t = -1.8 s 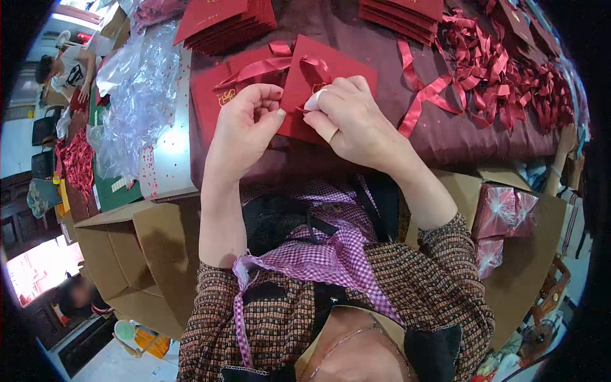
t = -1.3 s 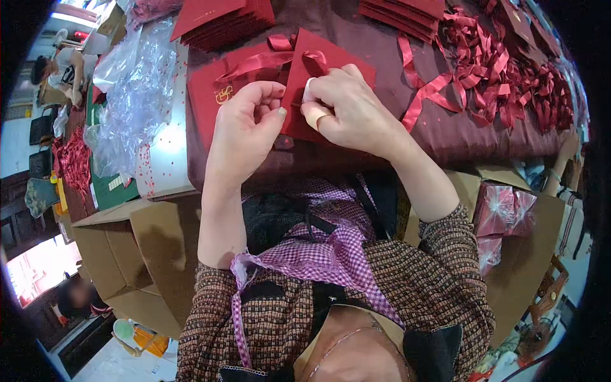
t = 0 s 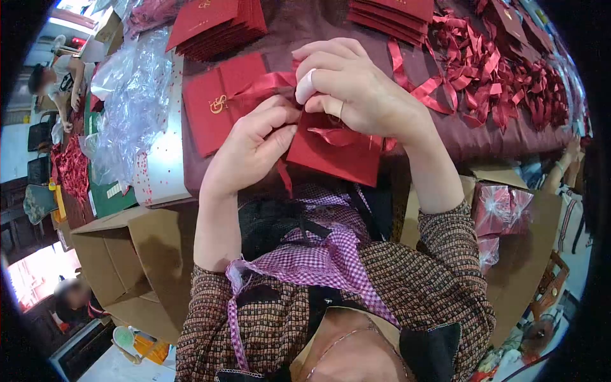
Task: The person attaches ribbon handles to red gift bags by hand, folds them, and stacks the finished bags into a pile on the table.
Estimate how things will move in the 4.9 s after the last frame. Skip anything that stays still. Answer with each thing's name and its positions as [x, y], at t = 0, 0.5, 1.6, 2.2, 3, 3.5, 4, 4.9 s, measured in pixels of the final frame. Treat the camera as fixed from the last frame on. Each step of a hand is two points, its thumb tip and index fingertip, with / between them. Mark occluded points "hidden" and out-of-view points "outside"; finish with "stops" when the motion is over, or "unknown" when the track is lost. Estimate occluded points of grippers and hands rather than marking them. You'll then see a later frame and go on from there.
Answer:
red gift bag with gold logo: [336, 143] [324, 153] [307, 86] outside outside stops
red gift bag with gold logo: [229, 98] [229, 98] [229, 98] [229, 98] [236, 100] [247, 103] [255, 113] [248, 132]
red satin ribbon: [331, 136] [274, 116] [279, 35] outside outside stops
red satin ribbon: [397, 59] [397, 59] [397, 59] [397, 59] [396, 60] [348, 87] [400, 91] [356, 115]
left hand: [294, 130]/[301, 123] [227, 92]/[241, 95] [199, 80]/[227, 68] [174, 110]/[163, 107] [203, 103]/[196, 104] [217, 101]/[209, 102] [229, 105]/[227, 106] [234, 111]/[232, 106]
right hand: [313, 104]/[312, 96] [331, 115]/[334, 113] [384, 97]/[338, 71] [391, 1]/outside [393, 62]/[402, 50] [360, 96]/[349, 71] [310, 90]/[308, 78] [261, 96]/[261, 88]

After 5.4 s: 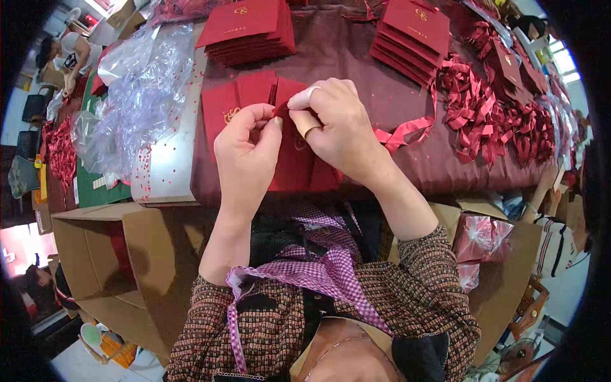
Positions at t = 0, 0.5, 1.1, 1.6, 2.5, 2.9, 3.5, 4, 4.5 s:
red gift bag with gold logo: [301, 143] [331, 140] [368, 138] [361, 157] [310, 151] [323, 141] [310, 138] [315, 117] [314, 112]
red satin ribbon: [380, 137] hidden hidden [410, 162] [286, 104] [338, 108] [326, 109] [353, 86] [315, 82]
left hand: [276, 119]/[274, 112] [284, 115]/[281, 105] [284, 118]/[289, 110] [284, 122]/[286, 118] [209, 98]/[215, 97] [272, 133]/[266, 123] [253, 121]/[251, 125] [265, 112]/[262, 115] [270, 123]/[272, 113]
right hand: [300, 113]/[302, 110] [308, 113]/[311, 100] [320, 114]/[325, 112] [310, 109]/[299, 101] [337, 101]/[331, 97] [325, 83]/[321, 82] [356, 132]/[354, 116] [421, 113]/[401, 97] [332, 138]/[333, 127]

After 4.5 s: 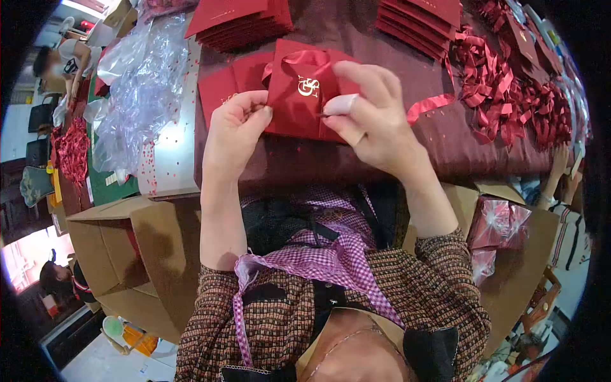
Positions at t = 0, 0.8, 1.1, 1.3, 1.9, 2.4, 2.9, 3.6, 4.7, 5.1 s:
red gift bag with gold logo: [310, 94] [313, 85] [317, 83] [318, 82] [326, 84] [333, 131] [329, 133] [299, 96] [308, 106] [319, 113]
red satin ribbon: [305, 60] [303, 59] [305, 57] [310, 58] [326, 61] [328, 131] [273, 95] [194, 71] [258, 163] hidden
red satin ribbon: [427, 105] [427, 105] [427, 105] [427, 105] [427, 105] [427, 105] [427, 105] [427, 105] [443, 101] [447, 107]
left hand: [268, 107]/[270, 96] [278, 112]/[277, 97] [282, 113]/[280, 97] [284, 116]/[281, 99] [291, 125]/[300, 108] [293, 128]/[299, 122] [220, 92]/[231, 96] [239, 77]/[236, 70] [266, 88]/[267, 71] [282, 93]/[283, 74]
right hand: [334, 120]/[334, 108] [316, 110]/[317, 104] [312, 111]/[318, 109] [313, 111]/[319, 110] [322, 121]/[335, 117] [326, 113]/[318, 106] [335, 101]/[332, 98] [394, 74]/[391, 59] [389, 131]/[392, 122] [322, 89]/[328, 83]

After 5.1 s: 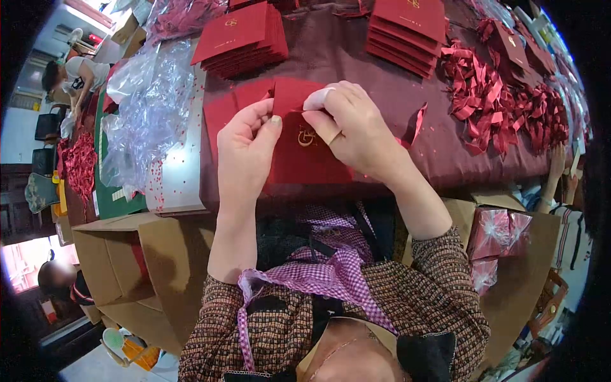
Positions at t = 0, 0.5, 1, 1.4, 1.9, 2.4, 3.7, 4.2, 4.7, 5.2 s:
red gift bag with gold logo: [310, 136] [306, 140] [327, 148] [340, 136] [323, 112] [310, 110] [322, 121] [323, 128] stops
red satin ribbon: hidden hidden hidden [289, 150] [280, 142] [276, 140] [288, 149] stops
red satin ribbon: [418, 122] [405, 124] [452, 121] [436, 124] [370, 135] hidden [352, 131] [360, 137] [380, 105] [378, 102]
left hand: [277, 119]/[278, 101] [277, 127]/[274, 109] [281, 125]/[281, 109] [314, 94]/[321, 86] [296, 87]/[302, 77] [291, 88]/[298, 78] [299, 92]/[307, 84] [302, 103]/[307, 95] stops
right hand: [312, 114]/[316, 109] [302, 118]/[312, 114] [311, 116]/[318, 112] [328, 93]/[332, 92] [340, 66]/[340, 61] [316, 93]/[316, 88] [321, 87]/[325, 87] [330, 93]/[331, 92] [327, 93]/[330, 93] [321, 97]/[327, 97]

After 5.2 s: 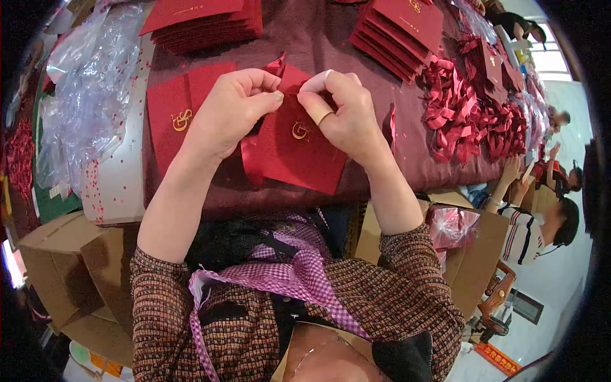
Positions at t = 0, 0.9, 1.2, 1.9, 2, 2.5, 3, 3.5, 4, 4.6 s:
red gift bag with gold logo: [301, 133] [310, 142] [314, 146] [320, 152] [320, 156] [313, 157] [345, 161] [339, 152] [341, 153] [343, 135]
red satin ribbon: [251, 159] [260, 167] [264, 172] [270, 175] [268, 176] [265, 139] [281, 123] [296, 107] [306, 103] [311, 92]
red satin ribbon: [390, 127] [391, 123] [371, 159] [378, 166] [379, 169] [337, 111] [364, 130] [367, 128] [354, 122] [409, 134]
left hand: [280, 96]/[285, 87] [284, 93]/[292, 83] [284, 91]/[291, 84] [293, 107]/[302, 98] [294, 108]/[302, 98] [263, 60]/[272, 60] [313, 146]/[301, 122] [297, 105]/[299, 87] [308, 128]/[299, 117] [312, 113]/[305, 112]
right hand: [305, 95]/[312, 96] [312, 99]/[318, 96] [317, 91]/[311, 67] [319, 106]/[311, 82] [321, 107]/[310, 86] [345, 96]/[348, 96] [355, 94]/[356, 96] [358, 91]/[350, 69] [399, 112]/[409, 122] [453, 165]/[440, 161]

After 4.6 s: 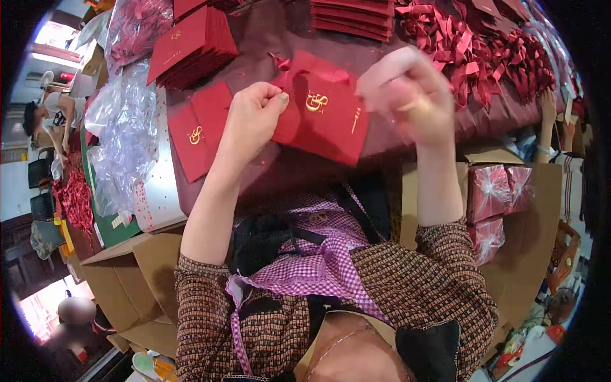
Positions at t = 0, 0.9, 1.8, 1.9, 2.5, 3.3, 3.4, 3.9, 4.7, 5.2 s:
red gift bag with gold logo: [323, 108] [326, 102] [332, 93] [329, 92] [318, 95] [337, 122] [324, 117] [325, 156] [329, 125] [329, 125]
red satin ribbon: [278, 81] [279, 79] [279, 79] [278, 78] [268, 81] [285, 94] [273, 93] hidden hidden [261, 112]
red satin ribbon: [327, 73] [316, 76] [319, 73] [316, 71] [306, 75] [320, 122] [312, 118] [310, 143] [308, 86] [308, 86]
left hand: [285, 98]/[282, 99] [286, 122]/[290, 95] [289, 120]/[292, 105] [289, 119]/[291, 104] [287, 122]/[288, 104] [295, 131]/[297, 127] [283, 129]/[286, 124] [277, 126]/[282, 127] [281, 85]/[289, 71] [353, 109]/[353, 107]
right hand: [396, 81]/[385, 85] [314, 122]/[319, 113] [312, 124]/[314, 113] [312, 124]/[314, 113] [311, 120]/[310, 110] [328, 136]/[310, 116] [336, 134]/[315, 109] [316, 125]/[321, 118] [314, 57]/[306, 36] [309, 91]/[309, 46]

